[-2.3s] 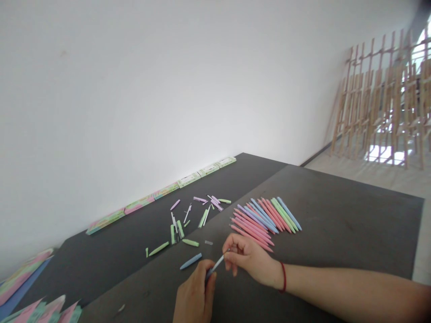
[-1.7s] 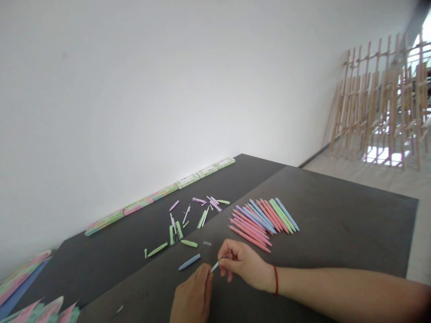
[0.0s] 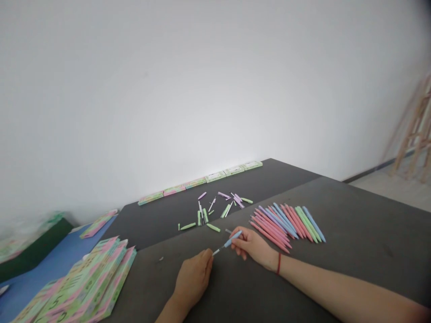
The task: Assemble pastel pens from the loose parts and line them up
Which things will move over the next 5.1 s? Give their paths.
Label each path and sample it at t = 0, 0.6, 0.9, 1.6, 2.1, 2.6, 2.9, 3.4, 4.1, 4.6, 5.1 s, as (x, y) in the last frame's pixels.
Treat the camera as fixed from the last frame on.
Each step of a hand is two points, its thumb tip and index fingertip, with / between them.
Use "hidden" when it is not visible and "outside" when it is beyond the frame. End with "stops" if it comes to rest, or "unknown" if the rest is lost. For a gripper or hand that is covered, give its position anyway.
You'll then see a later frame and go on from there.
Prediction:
blue pen: (211, 256) (220, 258) (222, 259) (222, 255) (222, 255) (222, 256) (223, 255) (223, 257) (223, 256) (211, 257) (203, 261)
blue tapered pen barrel: (232, 239) (232, 253) (232, 256) (232, 253) (231, 253) (229, 255) (231, 255) (232, 256) (231, 257) (225, 268) (218, 270)
left hand: (210, 258)/(212, 265) (222, 259)/(225, 256) (223, 259)/(224, 256) (221, 259)/(222, 257) (222, 259)/(223, 255) (222, 259)/(224, 255) (223, 259)/(224, 255) (222, 261)/(225, 256) (221, 260)/(222, 252) (192, 236)/(201, 254) (180, 237)/(188, 259)
right hand: (230, 240)/(231, 240) (229, 257)/(231, 256) (227, 256)/(233, 261) (230, 257)/(231, 254) (230, 256)/(233, 255) (230, 254)/(234, 257) (230, 257)/(232, 254) (229, 257)/(232, 258) (230, 259)/(234, 259) (226, 264)/(226, 275) (226, 264)/(224, 274)

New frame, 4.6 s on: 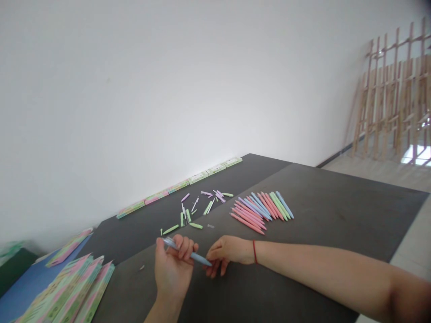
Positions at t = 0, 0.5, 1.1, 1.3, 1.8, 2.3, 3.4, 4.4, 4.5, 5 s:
blue pen: (189, 254) (181, 259) (183, 255) (198, 256) (222, 231) (235, 225) (219, 260) (235, 225) (238, 227) (238, 227)
blue tapered pen barrel: (201, 260) (195, 263) (198, 261) (210, 264) hidden hidden (236, 272) (248, 236) stops
left hand: (167, 236)/(179, 252) (156, 239)/(164, 259) (160, 239)/(169, 257) (180, 240)/(190, 248) (189, 241)/(197, 232) (190, 242)/(198, 234) (206, 241)/(208, 246) (200, 240)/(204, 237) stops
right hand: (205, 258)/(207, 269) (205, 258)/(206, 269) (204, 257)/(202, 264) (205, 272)/(208, 266) (225, 234)/(231, 236) (240, 232)/(238, 224) (224, 269)/(232, 268) (241, 228)/(241, 219) (232, 217)/(234, 215) (221, 192)/(222, 188)

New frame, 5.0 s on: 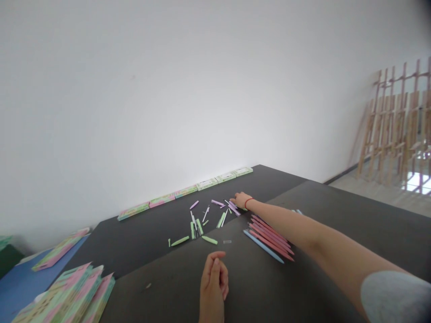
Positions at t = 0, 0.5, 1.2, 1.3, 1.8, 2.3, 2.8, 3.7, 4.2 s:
green and purple loose pen parts: (216, 214) (210, 218) (203, 225) (202, 226) (202, 227) (202, 228) (202, 230) (198, 236) (205, 236)
left hand: (220, 258)/(225, 257) (219, 257)/(226, 258) (220, 257)/(227, 258) (220, 257)/(227, 258) (218, 258)/(227, 259) (218, 258)/(228, 260) (217, 258)/(227, 258) (181, 257)/(185, 250) (179, 253)/(185, 244)
right hand: (233, 202)/(234, 198) (218, 214)/(217, 210) (207, 224)/(205, 223) (207, 224)/(205, 225) (203, 209)/(201, 206) (194, 211)/(192, 208) (199, 220)/(198, 218) (202, 228)/(197, 233) (209, 216)/(203, 219)

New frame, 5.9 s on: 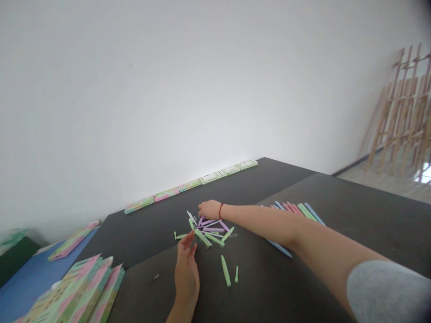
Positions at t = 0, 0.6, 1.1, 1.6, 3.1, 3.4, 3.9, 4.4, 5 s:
green tapered pen barrel: (226, 271) (226, 271) (226, 271) (226, 271) (235, 271) stops
purple tapered pen barrel: (200, 221) (210, 243) (216, 251) (214, 254) (206, 249) (206, 249) (211, 273) (187, 307) (187, 307)
green upper pen barrel: hidden (203, 236) (203, 236) (203, 236) (203, 236) (203, 236) (197, 244) (221, 266) (203, 269)
small green pen plunger: (236, 275) (236, 275) (236, 275) (236, 275) (226, 237) (225, 236) hidden hidden hidden
left hand: (188, 245)/(192, 236) (201, 245)/(196, 232) (220, 256)/(223, 248) (216, 256)/(219, 252) (230, 275)/(240, 271) (202, 257)/(207, 248) (202, 253)/(201, 240) (217, 252)/(217, 249) (207, 244)/(209, 245)
right hand: (203, 216)/(203, 219) (216, 243)/(213, 245) (227, 244)/(223, 250) (236, 254)/(235, 253) (234, 235)/(227, 238) (222, 239)/(222, 237) (224, 243)/(225, 240) (232, 262)/(234, 260) (234, 235)/(233, 234)

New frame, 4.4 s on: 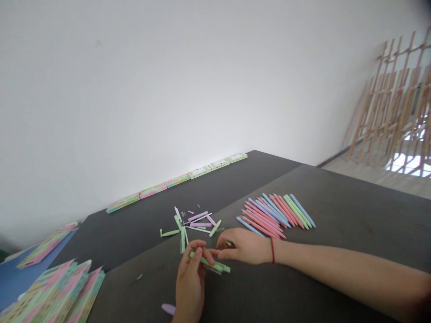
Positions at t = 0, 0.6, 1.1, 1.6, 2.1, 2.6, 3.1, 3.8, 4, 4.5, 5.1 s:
purple tapered pen barrel: (169, 309) (169, 309) (173, 279) (181, 270) stops
green upper pen barrel: (206, 263) (188, 268) (156, 312) (185, 289) (212, 268) (202, 265) (207, 265) (214, 272) (211, 271) (213, 272) (215, 275)
small green pen plunger: hidden hidden (234, 256) (234, 258) (234, 259) hidden hidden (231, 258) (230, 256) (229, 259) (227, 263)
small metal spring: hidden hidden (225, 261) (222, 253) (223, 252) (224, 252) (224, 252) hidden hidden hidden (224, 270)
left hand: (202, 249)/(203, 246) (191, 242)/(193, 243) (170, 282)/(166, 280) unknown
right hand: (217, 258)/(220, 255) (222, 230)/(221, 229) (231, 267)/(230, 266) (226, 262)/(226, 261) (230, 269)/(228, 269) (231, 254)/(219, 255) (236, 255)/(226, 251) (236, 263)/(218, 238) (239, 260)/(219, 238) (236, 259)/(231, 262) (235, 265)/(230, 268)

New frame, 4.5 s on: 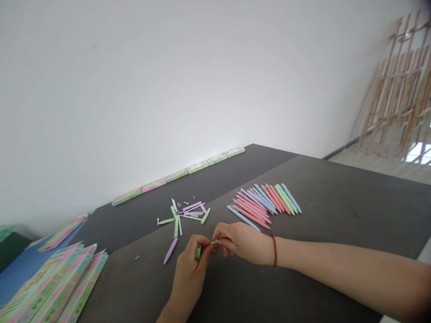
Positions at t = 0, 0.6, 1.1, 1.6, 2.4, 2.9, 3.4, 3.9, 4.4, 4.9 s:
green upper pen barrel: (199, 253) (201, 255) (199, 254) (199, 256) (196, 251) (198, 253) (200, 253) (196, 264) (194, 262) (201, 246)
left hand: (211, 245)/(211, 249) (211, 248)/(207, 240) (208, 249)/(209, 249) (206, 251)/(207, 249) (205, 244)/(204, 244) (206, 247)/(207, 247) (208, 247)/(208, 244) (198, 242)/(201, 233) (197, 238)/(201, 231) (204, 247)/(206, 235)
right hand: (219, 241)/(215, 244) (218, 247)/(213, 249) (215, 247)/(215, 244) (214, 249)/(213, 248) (214, 247)/(213, 243) (214, 246)/(214, 248) (216, 248)/(214, 247) (216, 244)/(215, 242) (216, 242)/(216, 241) (218, 237)/(216, 237)

